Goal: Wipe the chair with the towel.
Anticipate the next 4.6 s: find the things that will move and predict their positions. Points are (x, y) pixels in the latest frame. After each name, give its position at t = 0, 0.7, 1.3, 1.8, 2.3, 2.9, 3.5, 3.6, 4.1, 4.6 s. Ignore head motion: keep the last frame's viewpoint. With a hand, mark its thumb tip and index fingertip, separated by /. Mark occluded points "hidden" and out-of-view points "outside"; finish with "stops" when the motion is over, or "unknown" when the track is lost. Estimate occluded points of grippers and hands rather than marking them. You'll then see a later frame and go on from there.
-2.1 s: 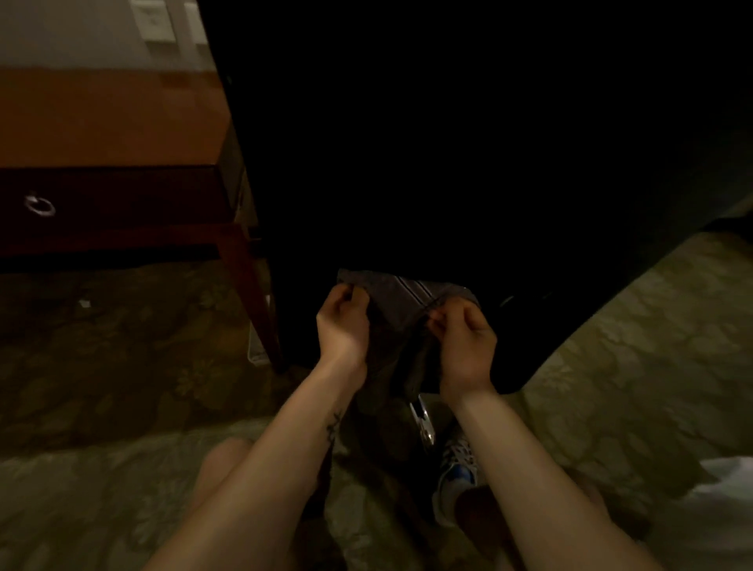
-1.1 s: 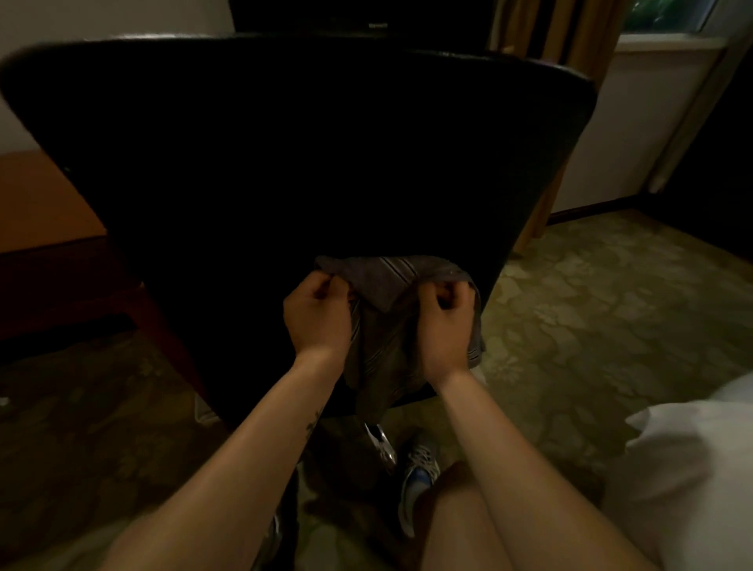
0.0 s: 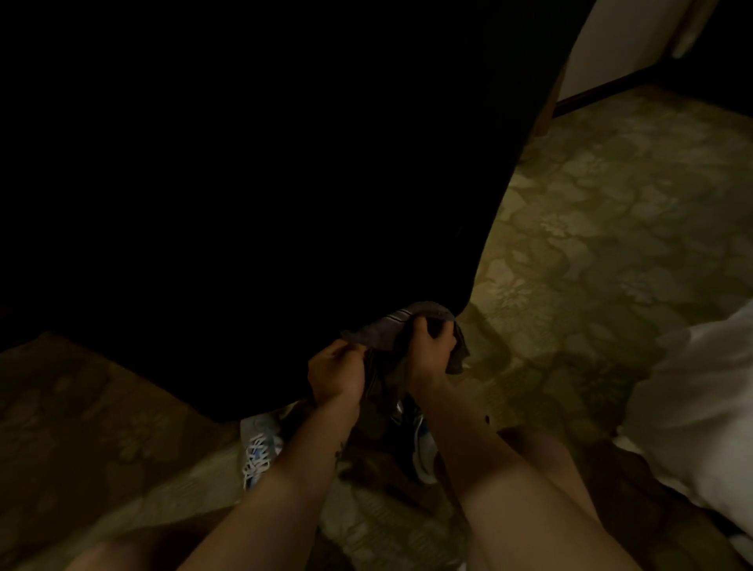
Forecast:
gray striped towel: (395, 339) (386, 348) (361, 373) (347, 379) (305, 389) (259, 398) (221, 401) (234, 397) (343, 356) (421, 297)
left hand: (357, 347)/(363, 345) (352, 361)/(354, 359) unknown
right hand: (417, 317)/(437, 309) (396, 323)/(383, 334) (378, 362)/(355, 360) (366, 372)/(350, 368) (325, 384)/(307, 380) (284, 388)/(274, 389) (246, 387)/(241, 384) (262, 382)/(256, 382) (366, 346)/(368, 338) (406, 298)/(418, 292)

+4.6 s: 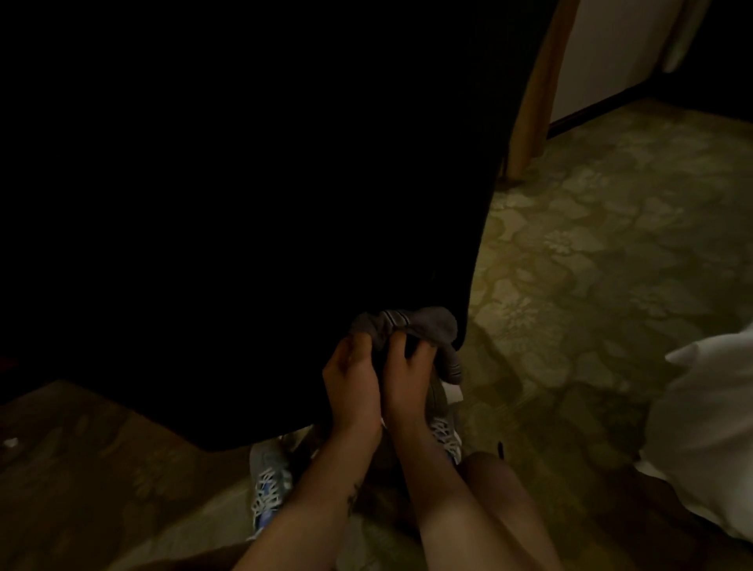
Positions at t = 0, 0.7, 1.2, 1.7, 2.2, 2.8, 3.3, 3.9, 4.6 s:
gray striped towel: (408, 326) (418, 229) (403, 267) (368, 296) (465, 234) (433, 267) (417, 312) (527, 106) (547, 98)
left hand: (365, 338)/(375, 333) (333, 243)/(342, 224) (327, 257)/(329, 239) (289, 281)/(303, 282) (409, 219)/(412, 200) (371, 233)/(349, 200) (352, 311)/(344, 291) (425, 68)/(408, 47) (469, 60)/(481, 70)
right hand: (393, 328)/(409, 321) (394, 245)/(410, 217) (373, 279)/(405, 246) (338, 312)/(376, 272) (408, 239)/(469, 195) (382, 266)/(411, 238) (380, 311)/(393, 286) (429, 145)/(483, 114) (496, 105)/(481, 114)

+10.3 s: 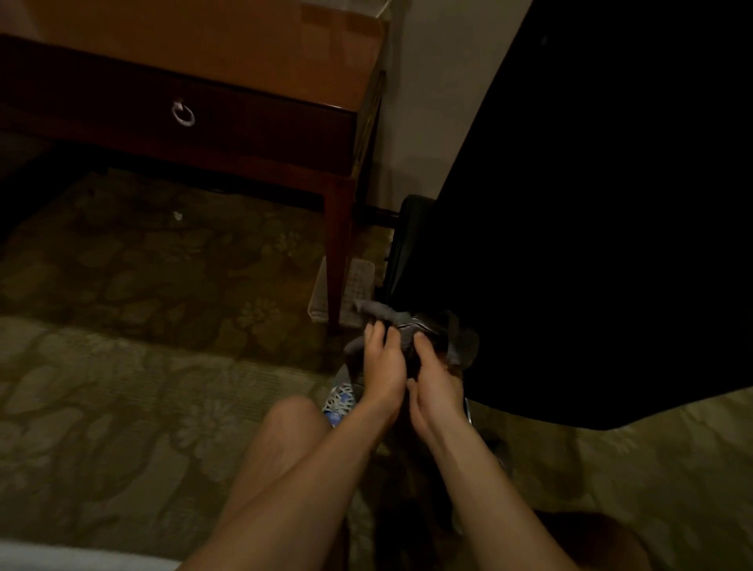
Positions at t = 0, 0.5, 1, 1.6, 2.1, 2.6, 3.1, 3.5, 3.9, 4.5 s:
gray striped towel: (412, 332) (437, 291) (522, 203) (637, 60) (568, 157) outside outside outside outside outside
black swivel chair: (588, 247) (588, 247) (588, 247) (588, 247) (588, 247) (588, 247) (619, 288) (587, 288) (576, 301) (580, 304)
left hand: (393, 326)/(379, 314) (407, 272)/(408, 250) (483, 158)/(470, 119) outside (520, 81)/(504, 45) outside unknown
right hand: (411, 333)/(413, 341) (427, 302)/(415, 310) (505, 212)/(474, 236) (610, 75)/(547, 138) (550, 158)/(519, 184) outside/(679, 31) outside outside outside outside

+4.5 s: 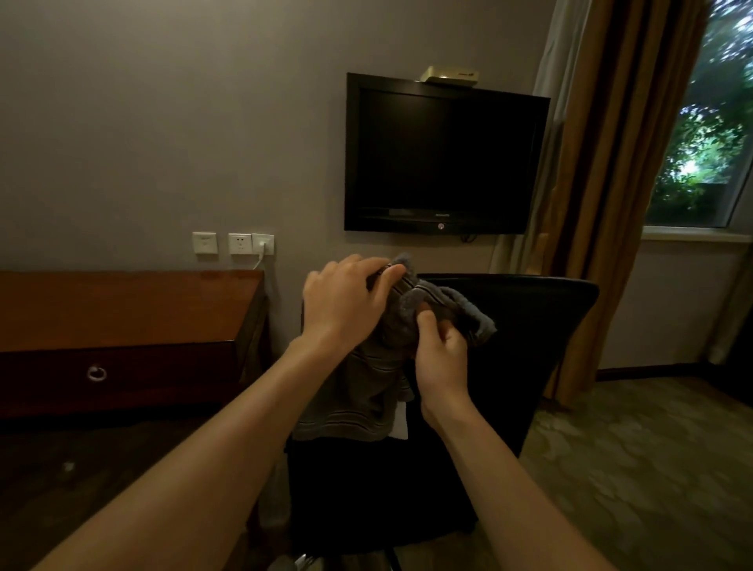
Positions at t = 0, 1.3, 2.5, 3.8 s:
gray striped towel: (388, 347) (373, 376) (417, 485) (423, 479)
black swivel chair: (424, 424) (452, 410) (442, 420) (430, 421)
left hand: (398, 262)/(392, 259) (341, 338)/(364, 343) (385, 454)/(399, 458) (371, 462)/(367, 467)
right hand: (420, 304)/(411, 304) (379, 358)/(393, 348) (401, 490)/(417, 491) (403, 474)/(434, 461)

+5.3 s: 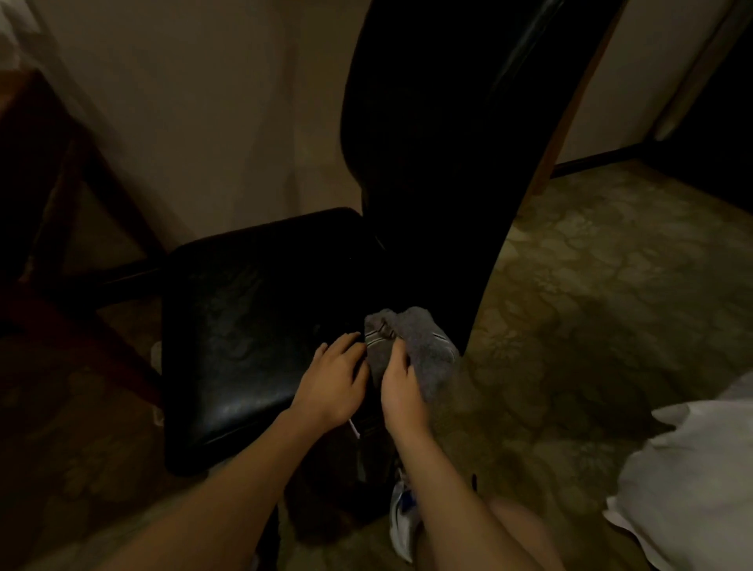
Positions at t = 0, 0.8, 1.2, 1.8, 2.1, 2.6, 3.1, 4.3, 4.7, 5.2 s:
gray striped towel: (412, 344) (441, 340) (436, 339) (423, 351) (406, 351) (342, 358) (284, 363) (259, 357) (247, 344) (266, 383)
black swivel chair: (371, 271) (366, 277) (365, 275) (366, 278) (371, 279) (369, 281) (353, 284) (311, 280) stops
left hand: (367, 359)/(373, 338) (411, 352)/(405, 317) (407, 355)/(401, 322) (401, 364)/(400, 326) (381, 378)/(386, 351) (280, 387)/(272, 357) (222, 390)/(232, 361) (182, 391)/(199, 365) (158, 376)/(180, 376) (184, 372)/(197, 379)
right hand: (397, 340)/(406, 325) (449, 329)/(452, 330) (440, 328)/(447, 329) (423, 346)/(426, 352) (401, 347)/(395, 343) (309, 360)/(313, 358) (234, 379)/(229, 367) (204, 374)/(210, 366) (183, 369)/(196, 360) (199, 423)/(206, 405)

